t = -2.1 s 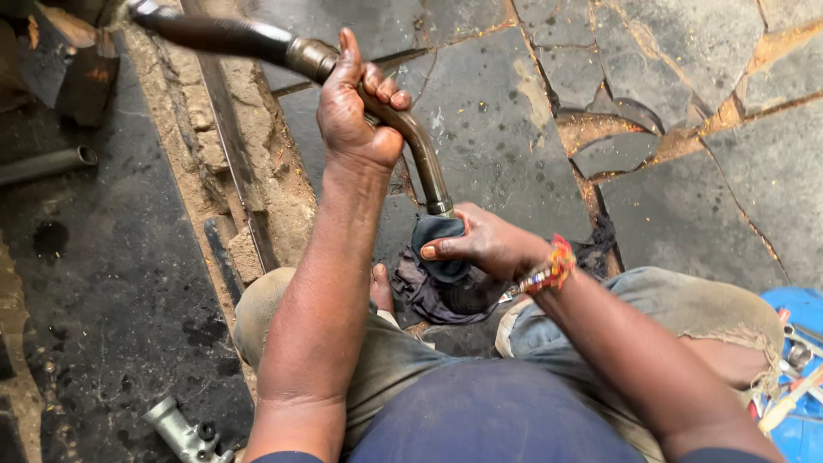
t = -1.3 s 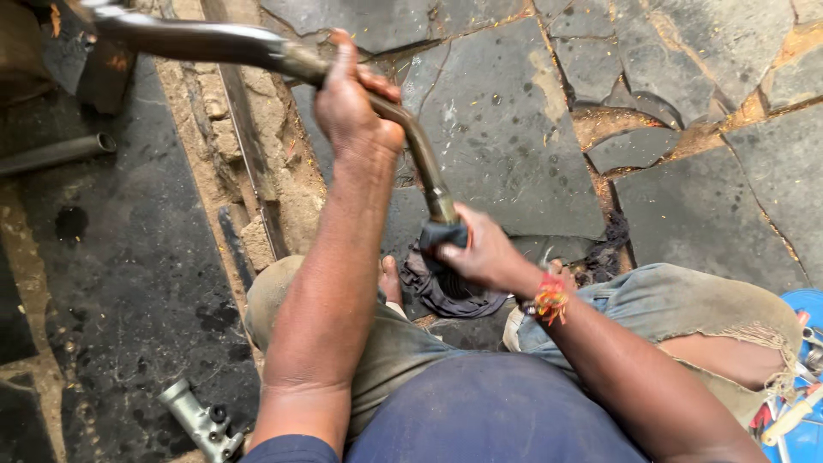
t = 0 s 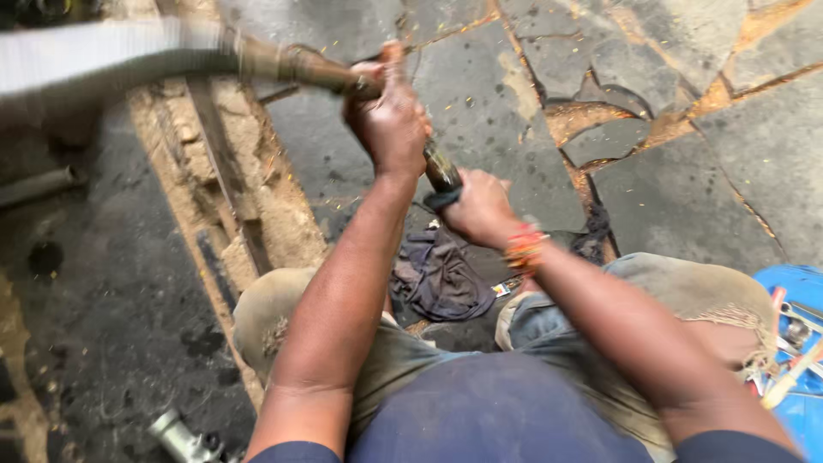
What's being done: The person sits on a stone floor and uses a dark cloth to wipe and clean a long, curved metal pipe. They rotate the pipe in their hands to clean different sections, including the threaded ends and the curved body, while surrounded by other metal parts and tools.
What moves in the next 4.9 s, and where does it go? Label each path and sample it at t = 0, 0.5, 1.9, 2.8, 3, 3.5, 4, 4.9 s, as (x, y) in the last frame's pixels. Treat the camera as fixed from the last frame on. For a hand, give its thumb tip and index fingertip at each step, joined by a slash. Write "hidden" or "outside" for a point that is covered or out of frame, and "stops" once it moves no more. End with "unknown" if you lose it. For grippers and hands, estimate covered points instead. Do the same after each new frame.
long curved metal pipe: (354, 84) (393, 50) (349, 56) (379, 54) (378, 69) (422, 65) (441, 70) (444, 75)
small dark blue-grey cloth: (441, 201) (450, 218) (487, 224) (571, 161) (548, 186) (535, 241) (595, 221) (500, 197)
left hand: (400, 45)/(399, 74) (422, 37)/(438, 67) (374, 25)/(404, 50) (450, 79)/(437, 84) (449, 89)/(434, 105) (487, 119)/(462, 109) (485, 118)/(459, 107) (484, 99)/(454, 87)
right hand: (433, 196)/(448, 188) (430, 213)/(428, 208) (492, 225)/(475, 208) (537, 168)/(546, 155) (503, 185)/(525, 172) (509, 236)/(538, 223) (577, 228)/(590, 167) (500, 203)/(499, 192)

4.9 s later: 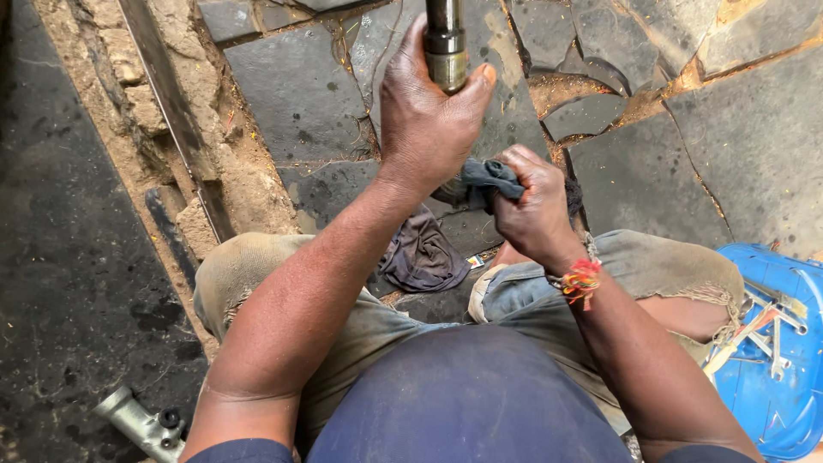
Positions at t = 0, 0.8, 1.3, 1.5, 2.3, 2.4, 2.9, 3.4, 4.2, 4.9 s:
long curved metal pipe: (445, 39) (456, 32) (459, 33) (449, 34) (452, 37) (433, 30) (404, 20) (426, 45) (439, 39) (462, 51)
small dark blue-grey cloth: (489, 180) (485, 147) (521, 121) (562, 123) (503, 168) (524, 150) (506, 151) (529, 178) (540, 141) (515, 229)
left hand: (487, 71)/(455, 54) (491, 60)/(456, 30) (500, 64)/(459, 9) (498, 55)/(454, 6) (510, 57)/(470, 33) (494, 40)/(455, 32) (465, 31)/(430, 33) (481, 58)/(434, 41) (494, 69)/(461, 45) (506, 105)/(479, 72)
right hand: (489, 186)/(488, 175) (472, 153)/(468, 139) (511, 115)/(499, 116) (568, 107)/(552, 92) (492, 191)/(481, 172) (521, 165)/(513, 139) (502, 187)/(502, 144) (501, 158)/(517, 161) (536, 153)/(532, 144) (520, 245)/(500, 204)

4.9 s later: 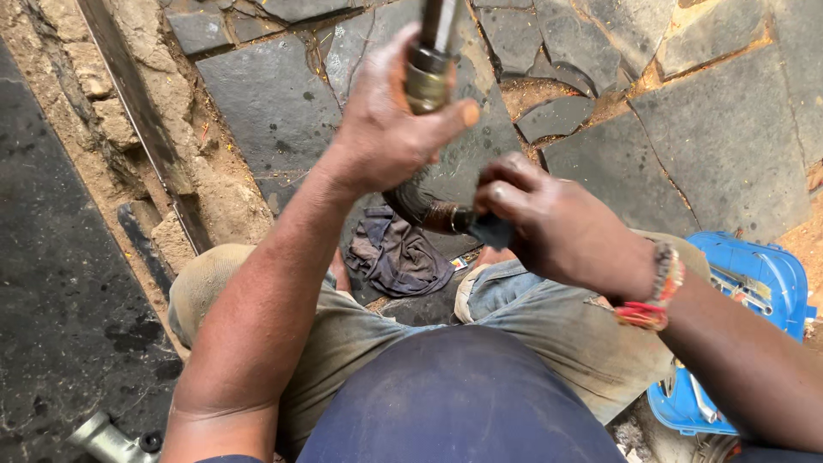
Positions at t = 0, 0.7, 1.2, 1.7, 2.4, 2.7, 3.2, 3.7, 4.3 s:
long curved metal pipe: (431, 58) (434, 57) (386, 46) (388, 50) (370, 42) (390, 58) (426, 69) (398, 97) (382, 92)
small dark blue-grey cloth: (491, 230) (465, 240) (557, 192) (488, 221) (544, 201) (509, 197) (504, 240) (488, 111) (467, 133)
left hand: (476, 110)/(448, 78) (454, 85)/(436, 30) (439, 73)/(411, 44) (437, 74)/(409, 55) (427, 63)/(401, 53) (435, 90)/(411, 75) (461, 97)/(446, 89) (320, 9)/(354, 27) (369, 70)/(337, 60)
right hand: (497, 245)/(476, 207) (455, 236)/(446, 263) (537, 199)/(547, 180) (483, 227)/(471, 198) (500, 216)/(531, 178) (455, 218)/(465, 185) (454, 270)/(453, 223) (479, 72)/(468, 69) (450, 142)/(453, 117)

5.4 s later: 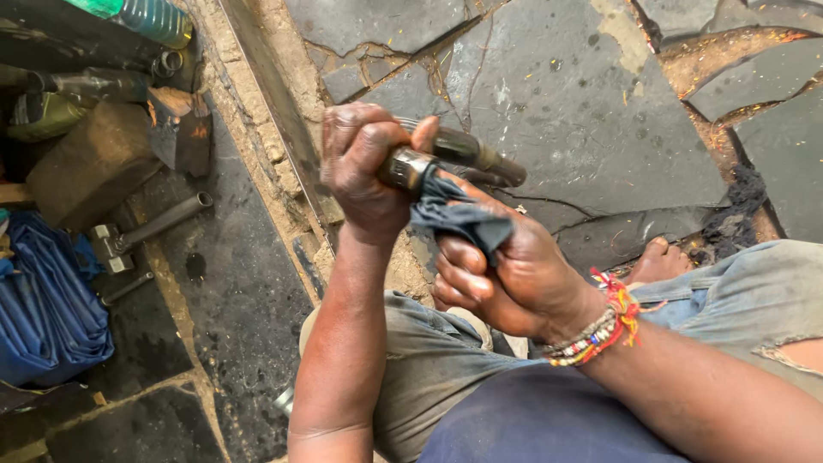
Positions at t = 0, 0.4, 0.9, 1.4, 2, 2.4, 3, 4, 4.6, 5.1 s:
long curved metal pipe: (469, 152) (427, 160) (466, 148) (463, 154) (399, 150) (465, 150) (457, 150) (415, 170) (417, 165) (354, 126)
small dark blue-grey cloth: (460, 215) (459, 182) (499, 227) (487, 212) (428, 145) (455, 212) (457, 201) (427, 243) (420, 206) (413, 174)
left hand: (441, 118)/(408, 136) (462, 137)/(426, 144) (400, 118)/(368, 134) (404, 117)/(368, 129) (433, 138)/(403, 137) (425, 116)/(405, 134) (446, 132)/(421, 144) (458, 108)/(414, 123) (367, 67)/(341, 80) (376, 70)/(343, 92)
right hand: (444, 213)/(424, 184) (464, 207)/(444, 179) (491, 230)/(475, 218) (500, 200)/(482, 206) (455, 171)/(454, 165) (425, 217)/(409, 217) (442, 182)/(438, 165) (432, 220)/(426, 216) (573, 273)/(565, 268) (436, 195)/(402, 163)

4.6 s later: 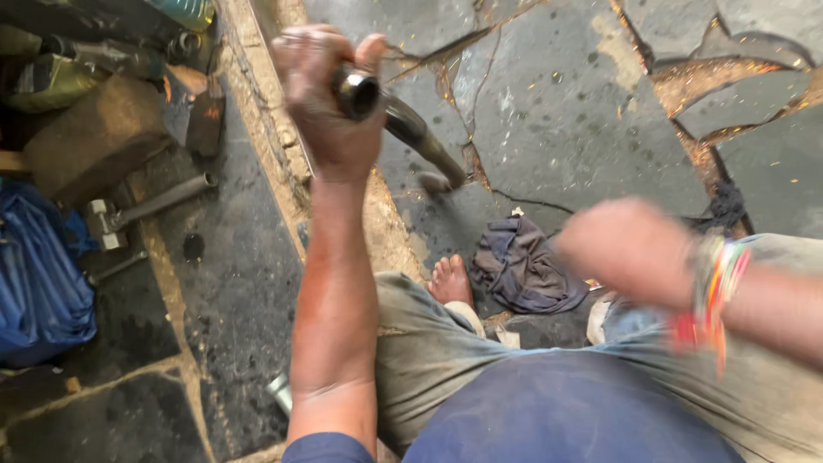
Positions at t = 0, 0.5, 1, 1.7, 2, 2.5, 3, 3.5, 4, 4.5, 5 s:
long curved metal pipe: (428, 145) (371, 105) (410, 152) (417, 153) (415, 154) (416, 157) (422, 153) (376, 107) (383, 117) (396, 116) (393, 131)
small dark blue-grey cloth: (429, 182) (424, 150) (479, 164) (539, 153) (578, 167) (573, 149) (487, 204) (410, 130) (428, 183) (440, 188) (450, 193)
left hand: (386, 50)/(362, 60) (394, 52)/(363, 71) (384, 45)/(362, 72) (392, 38)/(364, 66) (392, 40)/(359, 66) (390, 44)/(362, 68) (395, 50)/(371, 69) (396, 52)/(374, 76) (395, 51)/(370, 81) (412, 67)/(389, 88) (359, 49)/(349, 72)
right hand: (573, 258)/(565, 254) (445, 172)/(415, 138) (488, 147)/(448, 168) (565, 179)/(560, 164) (608, 146)/(584, 143) (628, 108)/(598, 106) (517, 163)/(488, 174) (431, 175)/(412, 142) (406, 155)/(389, 143) (434, 127)/(427, 110) (452, 187)/(416, 168)

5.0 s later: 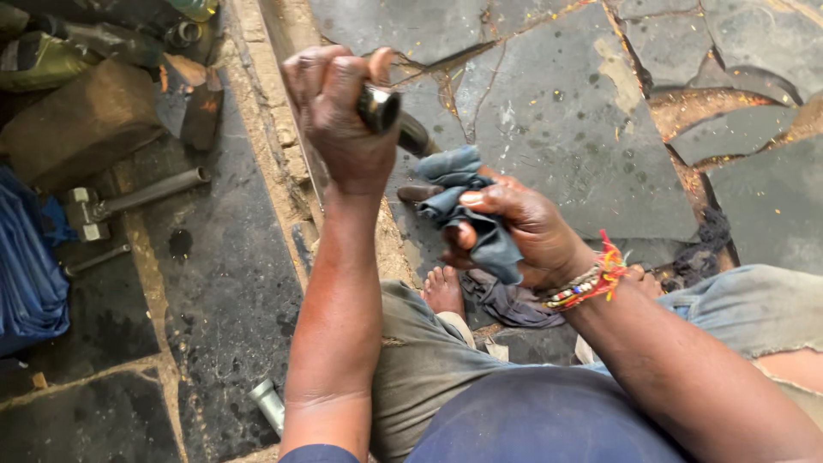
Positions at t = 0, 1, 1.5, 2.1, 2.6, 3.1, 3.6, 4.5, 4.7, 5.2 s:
long curved metal pipe: (414, 138) (418, 164) (467, 171) (589, 131) (542, 173) (417, 171) (416, 128) (463, 110) (458, 107) (419, 57)
small dark blue-grey cloth: (469, 206) (492, 234) (528, 198) (576, 124) (578, 142) (580, 170) (589, 273) (591, 206) (520, 249) (523, 197)
left hand: (387, 52)/(375, 74) (355, 36)/(339, 69) (358, 28)/(335, 46) (492, 219)/(501, 108) (570, 179)/(543, 170) (534, 184)/(528, 170) (533, 174)/(531, 173) (502, 137)/(493, 153) (504, 116)/(512, 136) (495, 92)/(480, 95)
right hand: (473, 199)/(435, 177) (490, 209)/(476, 213) (496, 238)/(508, 226) (600, 86)/(589, 101) (547, 206)/(551, 209) (584, 234)/(577, 207) (578, 263)/(558, 254) (628, 152)/(603, 167) (532, 213)/(518, 220) (513, 218)/(512, 198)

